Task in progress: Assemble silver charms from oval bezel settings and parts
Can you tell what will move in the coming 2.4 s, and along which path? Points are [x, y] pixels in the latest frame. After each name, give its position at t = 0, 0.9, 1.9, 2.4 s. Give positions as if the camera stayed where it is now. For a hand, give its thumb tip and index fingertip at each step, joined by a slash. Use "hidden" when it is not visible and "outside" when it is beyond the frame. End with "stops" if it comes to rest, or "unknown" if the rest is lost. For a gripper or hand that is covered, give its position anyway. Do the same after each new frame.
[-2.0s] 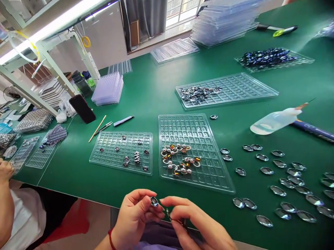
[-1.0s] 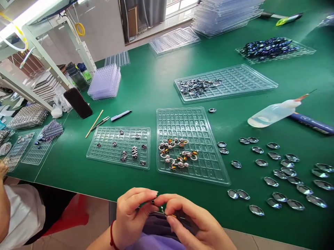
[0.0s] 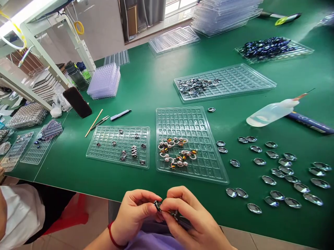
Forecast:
silver charm with gems: [158, 206] [157, 212] [162, 214] [162, 214]
left hand: [158, 209]/[159, 200] [155, 211]/[153, 205] [159, 213]/[159, 208] [158, 211]/[159, 208]
right hand: [169, 210]/[164, 215] [167, 213]/[154, 209] [164, 216]/[158, 220] [164, 216]/[156, 217]

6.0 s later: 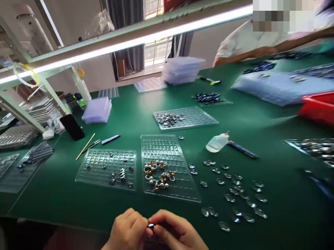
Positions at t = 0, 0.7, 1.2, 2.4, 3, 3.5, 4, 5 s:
silver charm with gems: [151, 226] [153, 237] [155, 243] outside [155, 245] [158, 245] [158, 240] [151, 232]
left hand: [148, 230]/[148, 234] [153, 242]/[154, 249] outside outside outside [155, 249]/outside [156, 240]/outside [150, 233]/[152, 224]
right hand: [154, 227]/[147, 228] [158, 236]/[153, 241] [161, 243]/outside [160, 245]/outside [157, 243]/outside [160, 242]/[155, 246] [159, 234]/[154, 241] [160, 233]/[155, 235]

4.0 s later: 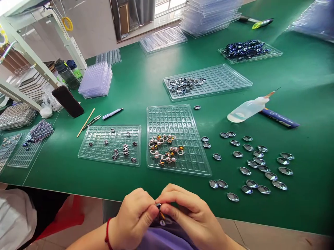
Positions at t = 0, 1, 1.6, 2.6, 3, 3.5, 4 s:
silver charm with gems: [159, 209] [153, 202] [152, 203] [150, 203] [150, 201] [151, 200] [155, 207]
left hand: [158, 211]/[161, 222] [151, 203]/[154, 194] [156, 208]/[154, 198] [152, 208]/[150, 196] [151, 205]/[151, 197] [149, 198]/[149, 193] [155, 205]/[153, 198]
right hand: [161, 205]/[156, 210] [161, 202]/[156, 205] [156, 200]/[156, 206] [154, 201]/[151, 206] [156, 204]/[150, 204] [173, 206]/[155, 212] [164, 207]/[156, 209]

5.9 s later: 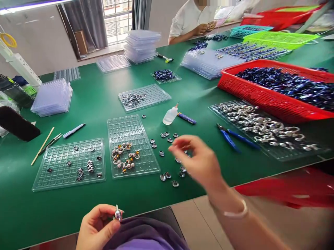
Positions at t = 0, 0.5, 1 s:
silver charm with gems: [118, 215] [117, 212] [125, 207]
translucent glue bottle with needle tip: [170, 115] [172, 115] [188, 157]
left hand: [121, 222]/[116, 215] [124, 214]/[116, 207] [131, 213]/[128, 203]
right hand: [171, 148]/[172, 143] [165, 122]/[169, 118] [182, 168]/[177, 158]

